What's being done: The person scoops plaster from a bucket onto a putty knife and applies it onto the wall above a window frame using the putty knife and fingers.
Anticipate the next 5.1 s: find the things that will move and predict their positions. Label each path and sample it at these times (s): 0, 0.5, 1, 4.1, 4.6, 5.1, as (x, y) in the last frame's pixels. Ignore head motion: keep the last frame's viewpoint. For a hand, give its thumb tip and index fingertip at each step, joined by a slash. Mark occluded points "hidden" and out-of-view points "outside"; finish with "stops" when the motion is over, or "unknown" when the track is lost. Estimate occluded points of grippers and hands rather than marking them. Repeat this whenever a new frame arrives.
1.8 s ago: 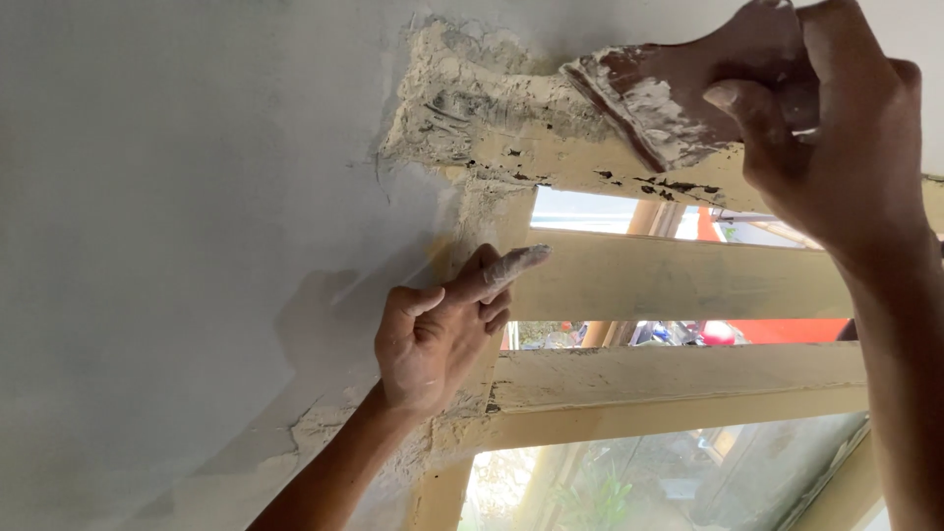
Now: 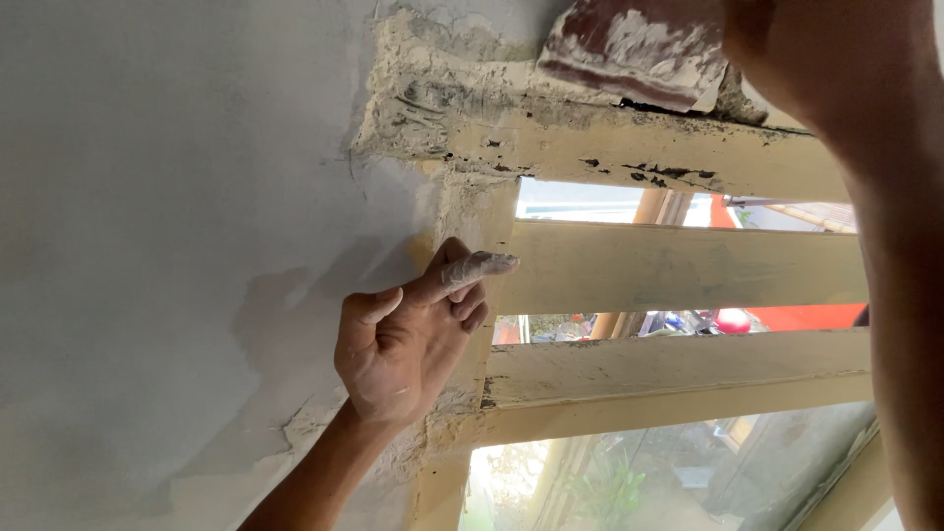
dark red putty knife: (652, 47) (705, 37) (671, 44) (707, 88) (729, 79) (715, 83)
left hand: (388, 281)/(486, 259) (379, 284)/(469, 262) (378, 287)/(468, 272) (401, 228)/(526, 225) (438, 184)/(548, 213) (440, 190)/(531, 234)
right hand: outside/(764, 15) outside/(787, 21) outside/(716, 14) (854, 45)/(838, 69) (834, 59)/(816, 64) (800, 36)/(800, 21)

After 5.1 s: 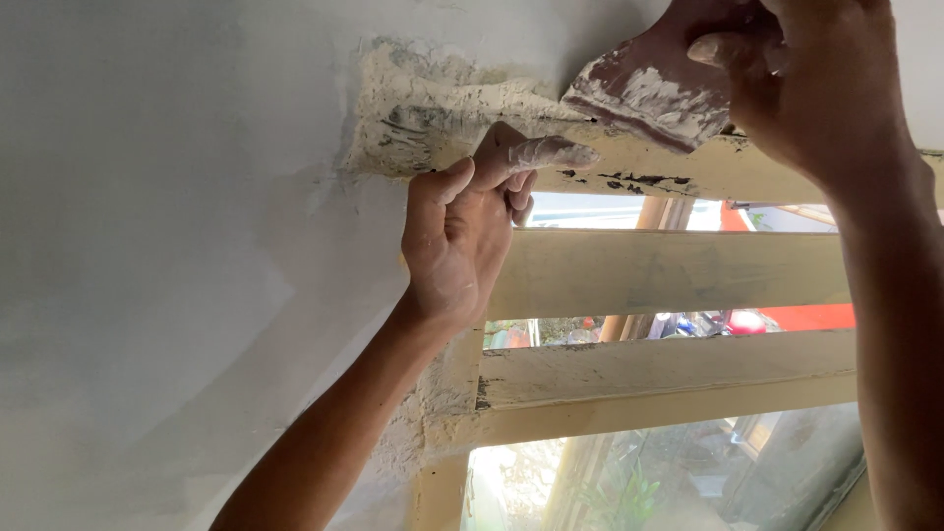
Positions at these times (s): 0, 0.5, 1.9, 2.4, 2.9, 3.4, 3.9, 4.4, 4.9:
dark red putty knife: (671, 77) (706, 58) (762, 527) outside outside outside outside outside outside
left hand: (451, 160)/(526, 198) (437, 152)/(528, 182) (548, 493)/(601, 485) outside outside outside outside outside outside
right hand: (734, 36)/(729, 23) (757, 34)/(769, 25) outside/(811, 530) outside outside outside outside outside outside

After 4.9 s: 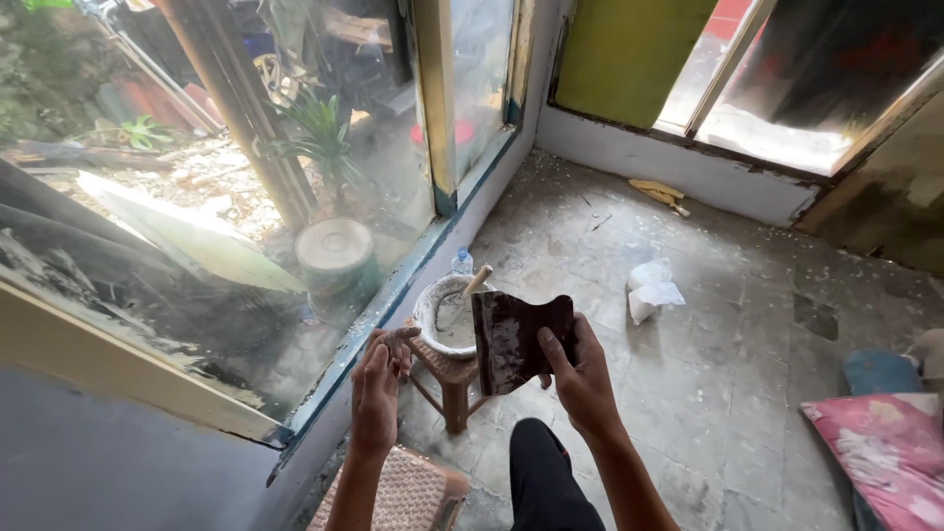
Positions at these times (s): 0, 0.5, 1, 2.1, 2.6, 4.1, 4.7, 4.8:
dark red putty knife: (519, 339) (532, 311) (514, 312) (466, 343) (466, 343) (457, 348) (471, 350) (476, 355)
left hand: (380, 345)/(408, 345) (447, 328)/(467, 324) (459, 344)/(470, 355) (472, 363)/(459, 354) (470, 366)/(456, 356) (468, 372)/(452, 363) stops
right hand: (542, 328)/(541, 323) (546, 304)/(546, 304) (522, 306)/(521, 301) (473, 335)/(471, 327) (482, 329)/(469, 326) (468, 335)/(459, 336) (485, 338)/(480, 346) (492, 338)/(491, 346)

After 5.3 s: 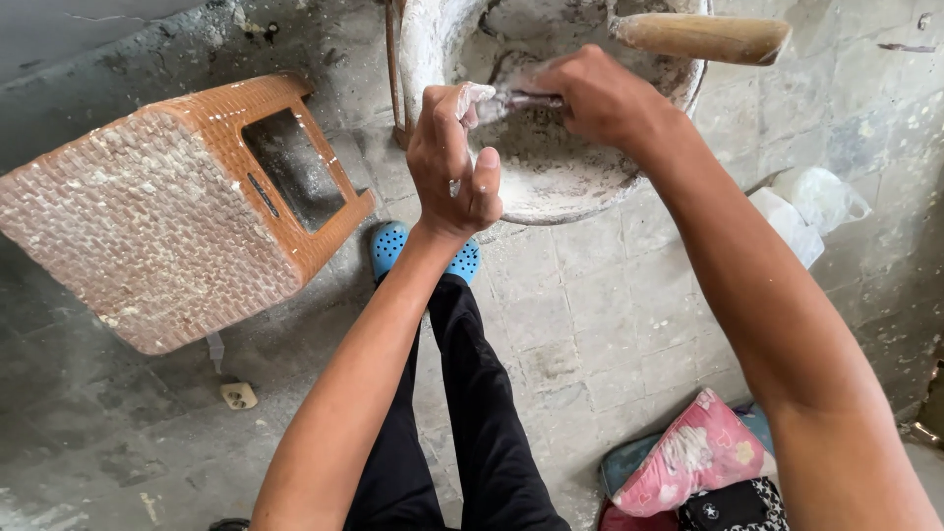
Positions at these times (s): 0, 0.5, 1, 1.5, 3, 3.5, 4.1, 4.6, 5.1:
dark red putty knife: (524, 100) (531, 84) (534, 92) (532, 91) (528, 75) (519, 94) (537, 95) (599, 110) outside
left hand: (489, 144)/(478, 90) (492, 144)/(479, 86) (495, 143)/(479, 90) (492, 145)/(479, 88) (498, 146)/(484, 90) (495, 149)/(483, 94) (493, 151)/(478, 95) (463, 148)/(471, 118) (336, 30)/outside
right hand: (562, 98)/(514, 85) (593, 90)/(541, 81) (599, 87)/(557, 86) (573, 106)/(567, 86) (549, 82)/(570, 30) (534, 102)/(557, 70) (552, 98)/(581, 64) (614, 117)/(626, 83) outside

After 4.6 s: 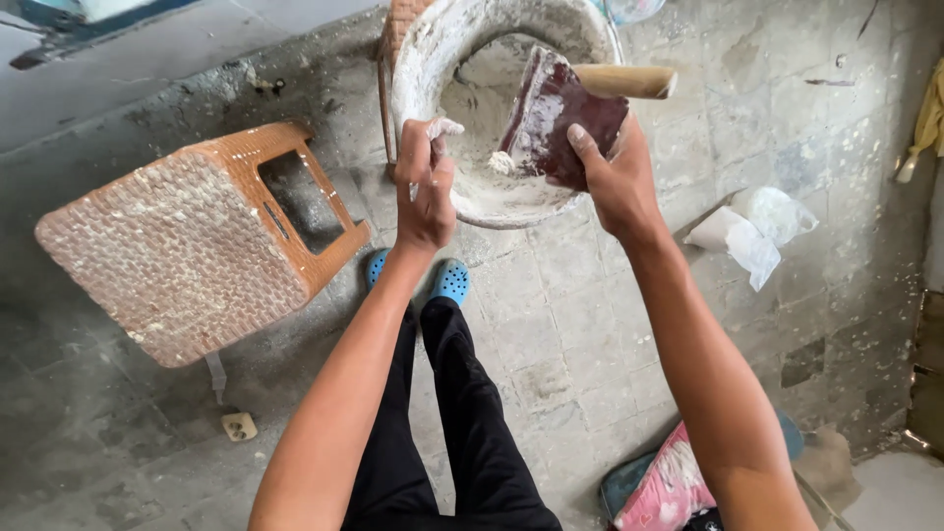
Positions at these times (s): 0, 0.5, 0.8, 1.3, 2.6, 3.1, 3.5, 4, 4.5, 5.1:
dark red putty knife: (562, 121) (620, 31) outside hidden hidden hidden hidden hidden hidden hidden
left hand: (445, 157)/(453, 133) (339, 86)/(372, 48) unknown
right hand: (574, 127)/(583, 97) (650, 35)/outside unknown

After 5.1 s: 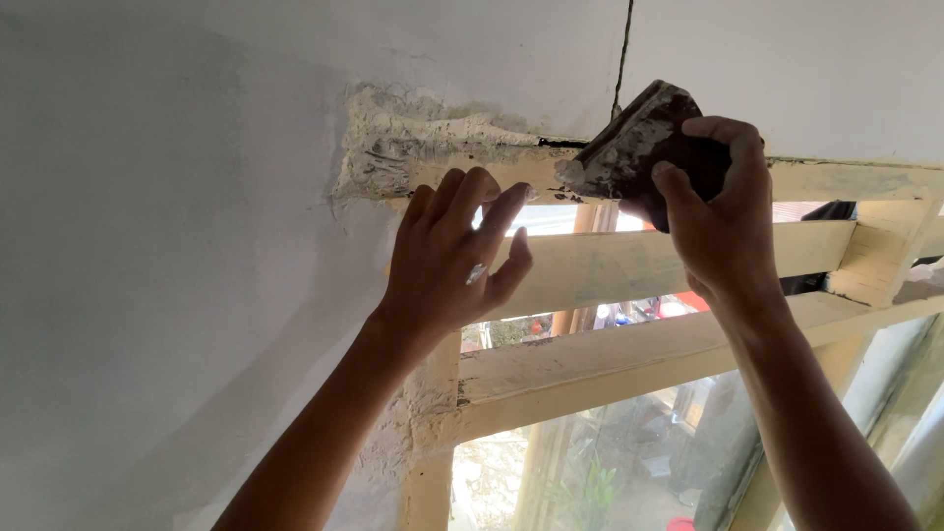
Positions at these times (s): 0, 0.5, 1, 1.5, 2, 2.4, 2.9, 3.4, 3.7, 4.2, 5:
dark red putty knife: (652, 150) (648, 122) (645, 120) (643, 125) (646, 132) (657, 129) (649, 134) (651, 124) (637, 128) (662, 123) (652, 127)
left hand: (515, 232)/(520, 193) (515, 212)/(544, 153) (517, 215)/(526, 149) (516, 218)/(526, 154) (506, 228)/(529, 164) (506, 222)/(517, 164) (502, 225)/(514, 153) (476, 211)/(500, 139) (467, 213)/(497, 142) (463, 214)/(492, 140) (457, 219)/(488, 146)
right hand: (659, 173)/(689, 131) (647, 153)/(681, 93) (651, 143)/(679, 86) (646, 145)/(672, 87) (650, 148)/(676, 93) (670, 156)/(691, 104) (661, 165)/(692, 119) (654, 147)/(697, 124) (643, 159)/(686, 135) (667, 162)/(719, 130) (662, 164)/(704, 138)

